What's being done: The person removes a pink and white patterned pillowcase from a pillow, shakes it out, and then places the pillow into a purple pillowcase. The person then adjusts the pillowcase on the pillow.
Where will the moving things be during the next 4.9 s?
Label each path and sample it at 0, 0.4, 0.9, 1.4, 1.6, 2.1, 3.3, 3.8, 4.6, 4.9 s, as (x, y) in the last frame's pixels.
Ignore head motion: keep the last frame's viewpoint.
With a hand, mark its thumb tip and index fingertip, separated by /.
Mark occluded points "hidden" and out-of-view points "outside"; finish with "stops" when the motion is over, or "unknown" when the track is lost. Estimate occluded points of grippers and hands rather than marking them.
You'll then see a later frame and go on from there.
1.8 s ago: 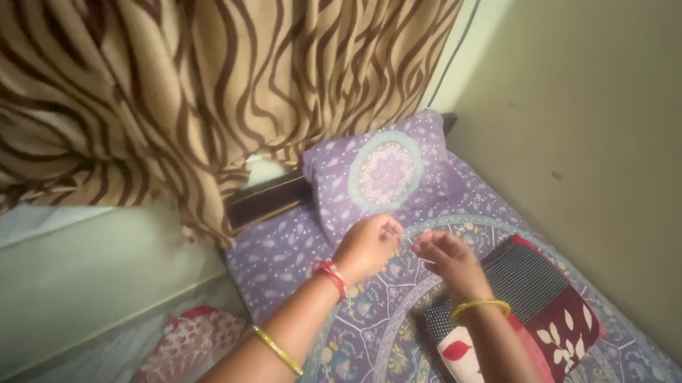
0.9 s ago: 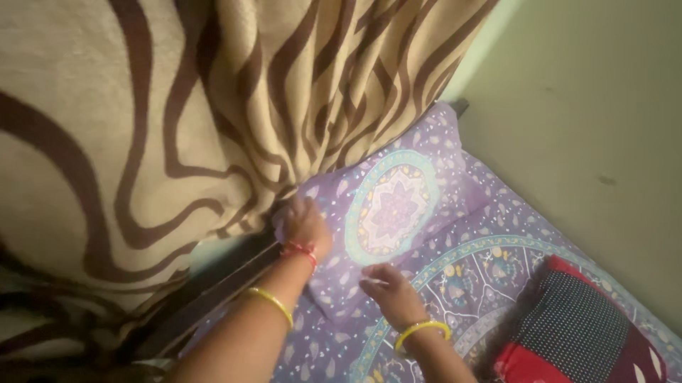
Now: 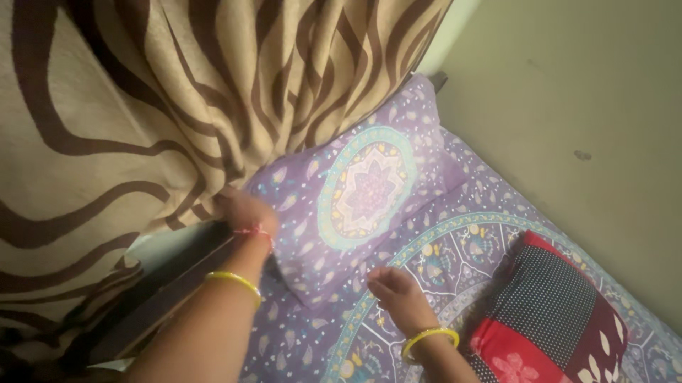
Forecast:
pillow in purple patterned pillowcase: (358, 188) (362, 184) (372, 181) (406, 223) (417, 281) (448, 325) (443, 342) outside outside outside
left hand: (250, 193)/(227, 187) (279, 195)/(256, 198) (300, 201)/(282, 197) (397, 366)/(393, 352) outside/(399, 378) outside/(422, 350) outside (428, 314)/(392, 254) (585, 372)/(532, 348) outside/(573, 377)
right hand: (369, 282)/(368, 282) (373, 278)/(373, 275) (375, 271)/(373, 271) (394, 263)/(439, 261) (418, 313)/(448, 307) outside/(431, 382) (496, 340)/(506, 320) outside outside outside

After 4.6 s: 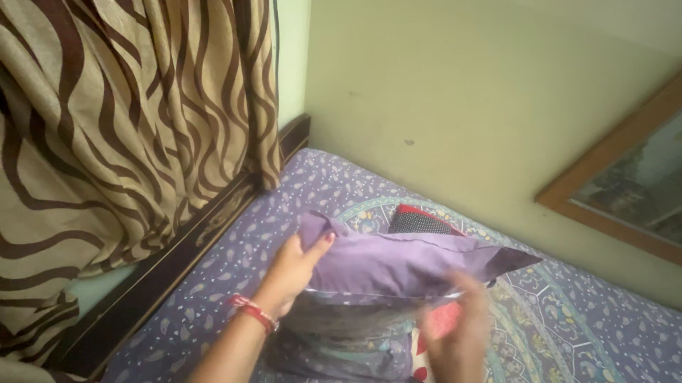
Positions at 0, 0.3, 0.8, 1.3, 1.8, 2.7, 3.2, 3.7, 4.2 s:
pillow in purple patterned pillowcase: (378, 303) (383, 305) (372, 300) (375, 303) (370, 308) (372, 294) (355, 278) stops
left hand: (331, 236)/(322, 243) (336, 241)/(336, 245) (326, 268)/(323, 253) (309, 240)/(315, 234) (296, 238)/(309, 236) (300, 182)/(284, 178) (413, 304)/(410, 280) (407, 303)/(416, 300) (404, 313)/(411, 309)
right hand: (420, 310)/(442, 283) (346, 314)/(351, 298) (365, 303)/(371, 303) (369, 320)/(344, 297) (479, 305)/(485, 293) (469, 293)/(464, 268) (440, 289)/(438, 277) (442, 287)/(441, 283) (426, 302)/(435, 282)

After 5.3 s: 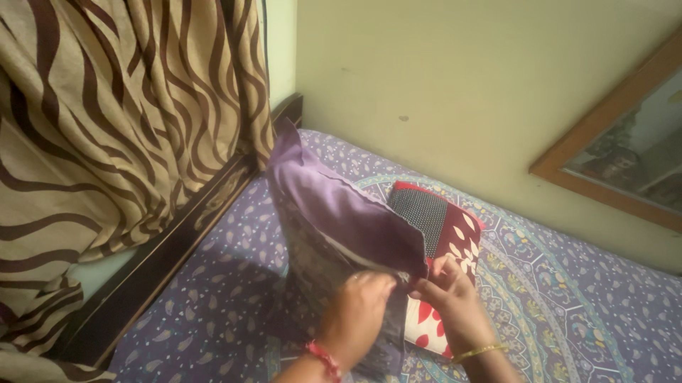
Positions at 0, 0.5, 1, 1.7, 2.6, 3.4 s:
pillow in purple patterned pillowcase: (341, 261) (339, 261) (340, 259) (339, 259) (343, 254) (354, 253)
left hand: (389, 284)/(389, 279) (397, 284)/(395, 272) (394, 288)/(398, 277) (395, 288)/(396, 274) (400, 276)/(395, 270) (372, 259)/(382, 253)
right hand: (421, 282)/(432, 276) (418, 281)/(431, 276) (415, 293)/(424, 276) (417, 291)/(424, 276) (417, 281)/(425, 269) (433, 274)/(441, 261)

